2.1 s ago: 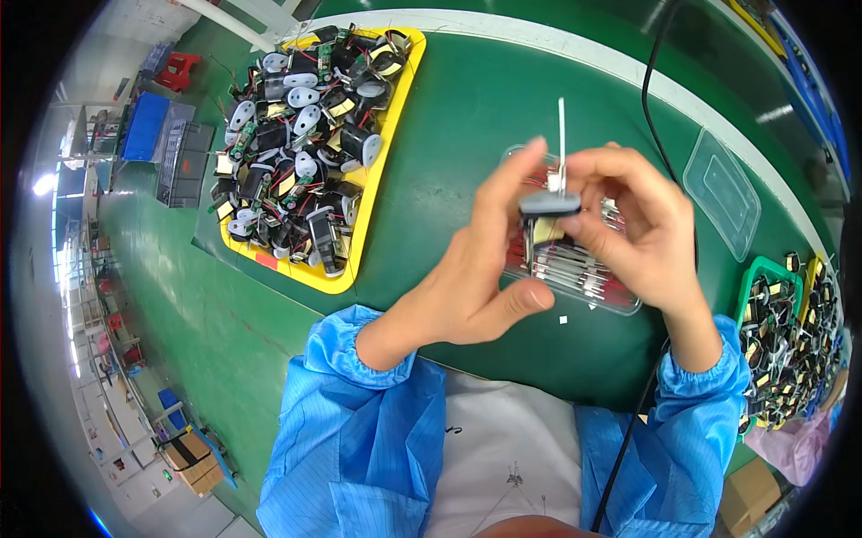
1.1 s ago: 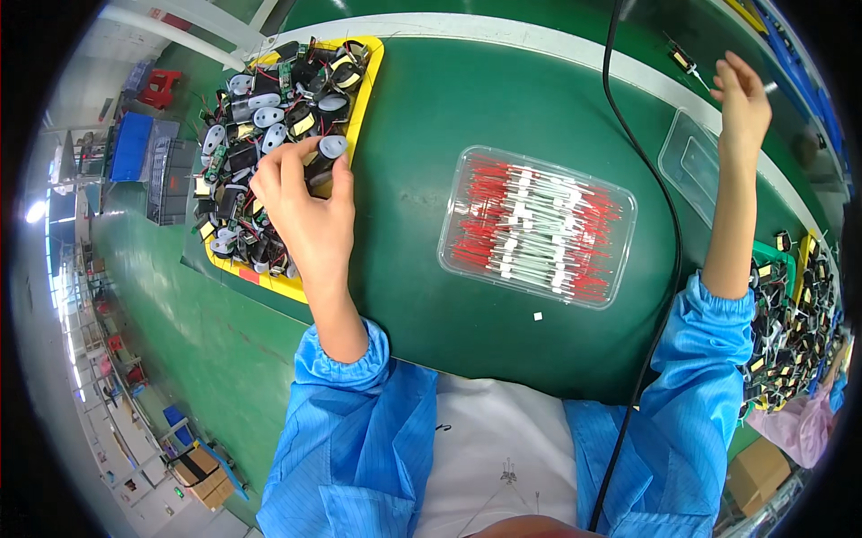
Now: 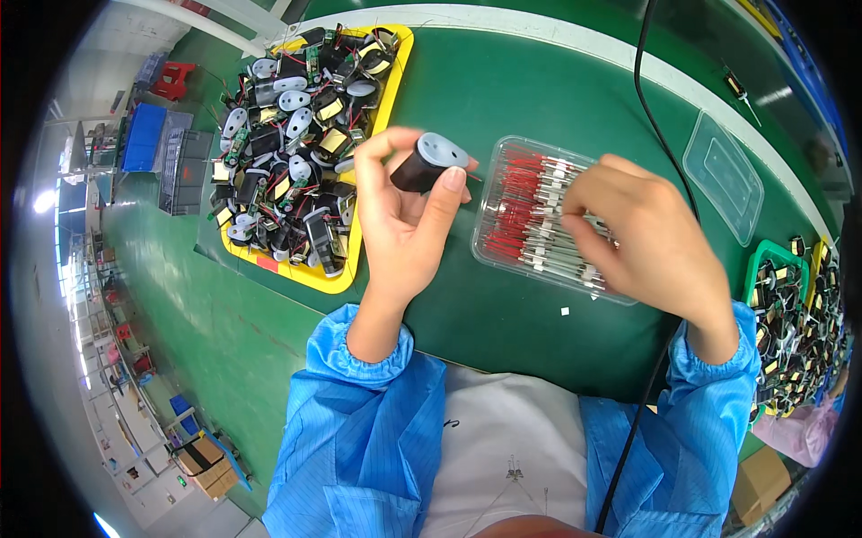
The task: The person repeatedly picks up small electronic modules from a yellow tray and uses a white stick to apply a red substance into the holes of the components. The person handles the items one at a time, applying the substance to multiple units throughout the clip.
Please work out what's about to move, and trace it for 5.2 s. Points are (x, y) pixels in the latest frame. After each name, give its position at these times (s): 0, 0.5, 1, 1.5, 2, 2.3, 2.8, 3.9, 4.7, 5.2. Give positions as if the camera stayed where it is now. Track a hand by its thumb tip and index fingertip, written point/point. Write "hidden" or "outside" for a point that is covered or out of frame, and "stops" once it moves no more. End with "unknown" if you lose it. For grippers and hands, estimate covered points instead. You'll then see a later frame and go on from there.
black module with grey cap: (430, 161) (442, 188) (480, 212) (441, 195) (453, 244) (462, 264) (465, 259) (487, 240) stops
white stick with red wires: hidden (618, 204) (604, 180) (594, 168) (577, 199) (562, 235) (625, 182) (600, 233) (583, 247) (574, 272)
left hand: (457, 171)/(430, 144) (465, 215)/(472, 150) (512, 254)/(486, 170) (416, 197)/(476, 174) (513, 242)/(510, 222) (521, 273)/(526, 260) (515, 273)/(516, 256) (516, 304)/(506, 206) (519, 299)/(506, 210) (519, 296)/(502, 207)
right hand: (584, 219)/(588, 213) (608, 227)/(614, 192) (620, 186)/(591, 166) (606, 173)/(588, 156) (586, 202)/(571, 186) (562, 242)/(554, 235) (640, 182)/(616, 170) (604, 249)/(603, 210) (582, 261)/(590, 227) (569, 268)/(569, 244)

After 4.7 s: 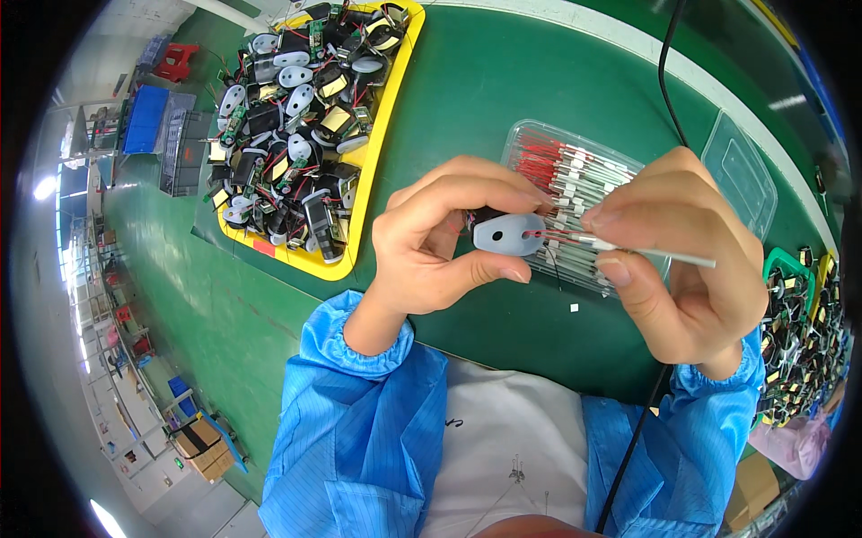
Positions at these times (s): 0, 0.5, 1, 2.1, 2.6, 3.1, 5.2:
black module with grey cap: (506, 233) (504, 231) (518, 221) (517, 245) (513, 233) (523, 227) (637, 98)
white stick with red wires: (609, 246) (595, 273) (582, 218) (574, 243) (570, 233) (580, 223) (709, 92)
left hand: (533, 298)/(522, 200) (532, 294)/(517, 195) (544, 270)/(538, 192) (536, 303)/(515, 218) (546, 277)/(514, 211) (553, 271)/(516, 197) (423, 145)/(415, 110)
right hand: (606, 261)/(618, 225) (590, 268)/(595, 242) (569, 231)/(571, 198) (558, 252)/(557, 234) (548, 243)/(554, 221) (563, 230)/(571, 206) (665, 128)/(666, 99)

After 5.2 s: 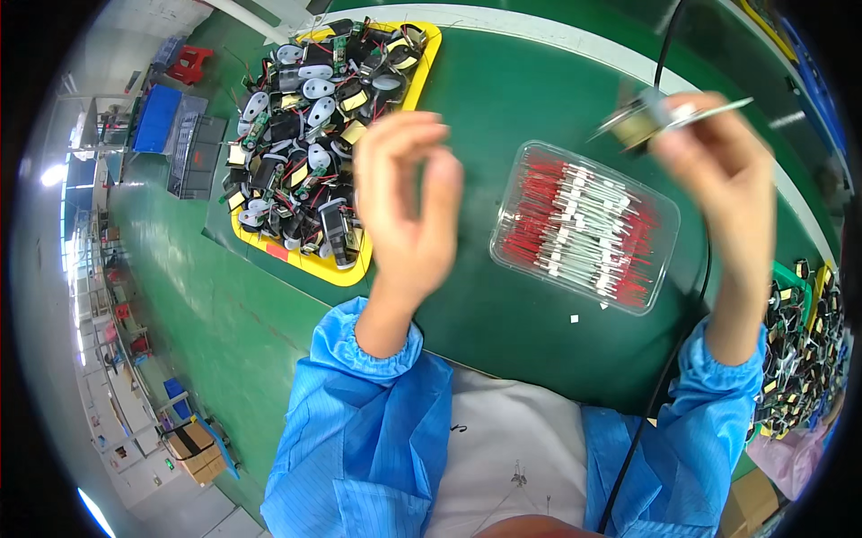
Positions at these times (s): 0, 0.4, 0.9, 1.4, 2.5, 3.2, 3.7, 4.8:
black module with grey cap: (637, 121) (734, 105) (739, 96) stops
white stick with red wires: (700, 114) (761, 113) (755, 102) (755, 102) hidden hidden hidden hidden
black module with grey cap: hidden (347, 136) (347, 145) (323, 105) (471, 156) (457, 169) (506, 193) (513, 226)
white stick with red wires: hidden hidden hidden hidden (624, 177) (648, 155) (629, 191) (604, 252)
left hand: (445, 157)/(438, 124) (378, 146)/(367, 127) (378, 122)/(354, 126) (330, 126)/(312, 121) (458, 184)/(468, 138) (405, 156)/(474, 154) (509, 226)/(513, 165) (531, 271)/(518, 201)
right hand: (664, 148)/(666, 122) (748, 98)/(737, 104) (774, 82)/(770, 73) (577, 249)/(580, 238) (641, 177)/(645, 178) (662, 169)/(644, 138) (636, 197)/(633, 165) (601, 268)/(632, 244)

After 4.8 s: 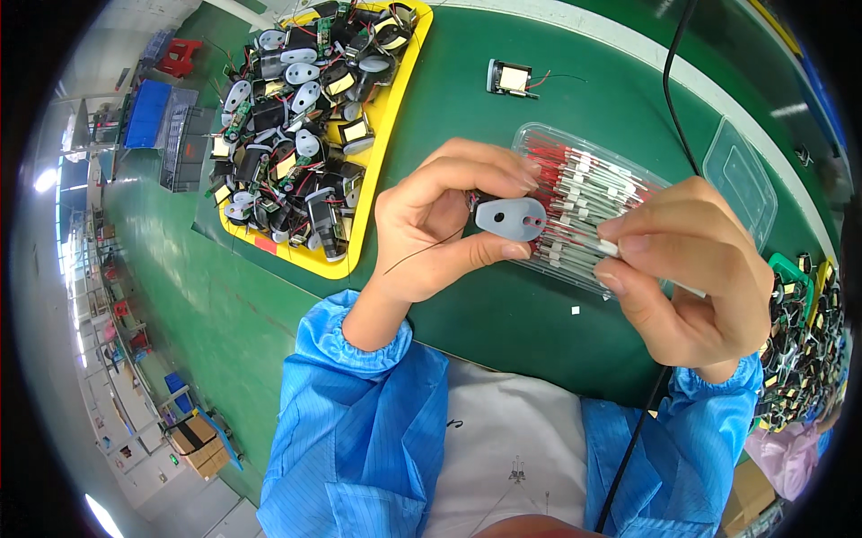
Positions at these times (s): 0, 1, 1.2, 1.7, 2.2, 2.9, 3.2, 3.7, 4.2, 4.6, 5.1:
black module with grey cap: (509, 218) (521, 217) (523, 236) (521, 228) (524, 226) (531, 220) (530, 221) (530, 210) (534, 209) (609, 117) (720, 60)
white stick with red wires: (610, 249) (583, 217) (582, 241) (581, 235) (590, 232) (588, 205) (590, 219) (588, 202) (590, 199) (680, 107) hidden
left hand: (529, 266)/(513, 191) (542, 256)/(520, 192) (540, 270)/(519, 212) (545, 261)/(519, 201) (556, 269)/(523, 202) (552, 247)/(523, 193) (557, 252)/(522, 195) (553, 249)/(518, 188) (556, 242)/(520, 181) (548, 193)/(518, 95) (507, 77)/(473, 61)
right hand: (606, 265)/(642, 242) (568, 239)/(576, 204) (564, 252)/(572, 224) (557, 241)/(569, 217) (562, 240)/(570, 221) (568, 219)/(574, 203) (563, 226)/(571, 209) (568, 217)/(579, 195) (563, 221)/(573, 190) (643, 131)/(652, 95) (727, 55)/(723, 71)

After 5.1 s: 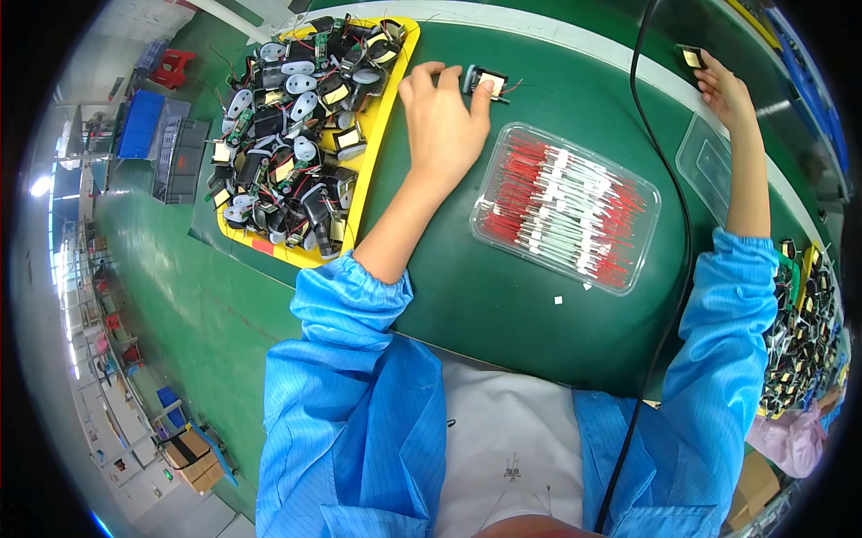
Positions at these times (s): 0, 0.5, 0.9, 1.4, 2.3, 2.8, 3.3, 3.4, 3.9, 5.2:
black module with grey cap: (485, 83) (459, 77) (450, 75) (451, 95) (508, 179) (507, 182) (510, 183) (511, 184) (507, 188) (524, 190)
white stick with red wires: hidden hidden hidden hidden (666, 209) (652, 214) (637, 223) (637, 220) (627, 228) (590, 215)
left hand: (485, 87)/(454, 73) (460, 82)/(445, 55) (455, 92)/(433, 67) (463, 102)/(448, 75) (524, 230)/(507, 144) (522, 240)/(507, 149) (526, 242)/(509, 151) (528, 242)/(508, 150) (526, 254)/(503, 154) (542, 233)/(524, 158)
right hand: (699, 53)/(697, 69) (628, 141)/(629, 134) (570, 212)/(574, 201) (610, 198)/(618, 182) (649, 213)/(648, 166) (635, 216)/(639, 170) (621, 223)/(631, 179) (622, 222)/(630, 178) (617, 233)/(630, 183) (570, 213)/(581, 177)

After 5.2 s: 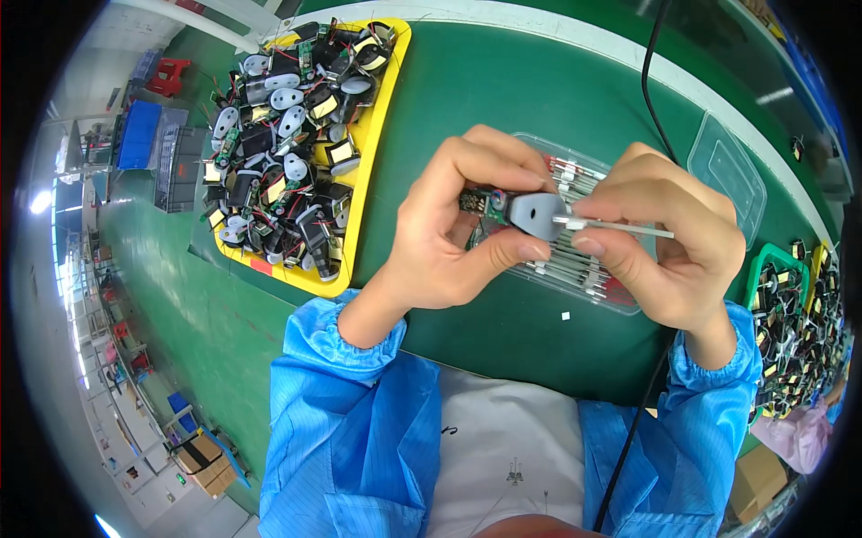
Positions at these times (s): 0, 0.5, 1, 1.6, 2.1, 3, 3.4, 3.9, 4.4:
black module with grey cap: (531, 214) (528, 219) (532, 212) (536, 190) (542, 166) (702, 56) stops
white stick with red wires: (599, 225) (587, 227) (591, 216) (585, 181) (595, 156) (690, 98) (729, 75) stops
black module with grey cap: (341, 155) (341, 155) (341, 155) (341, 155) (341, 155) (340, 153) (338, 165) (363, 125) (458, 157)
left hand: (550, 263)/(531, 182) (551, 269)/(529, 185) (559, 243)/(531, 183) (552, 222)/(533, 172) (546, 191)/(536, 144) (344, 160)/(336, 148) (338, 168)/(338, 154) (378, 119)/(353, 130) (449, 130)/(444, 143)
right hand: (581, 242)/(594, 204) (571, 234)/(581, 204) (564, 223)/(576, 201) (575, 193)/(580, 182) (555, 198)/(569, 145) (722, 55)/(715, 65) (747, 65)/(737, 60) (546, 258)/(551, 251) (543, 258)/(548, 247)

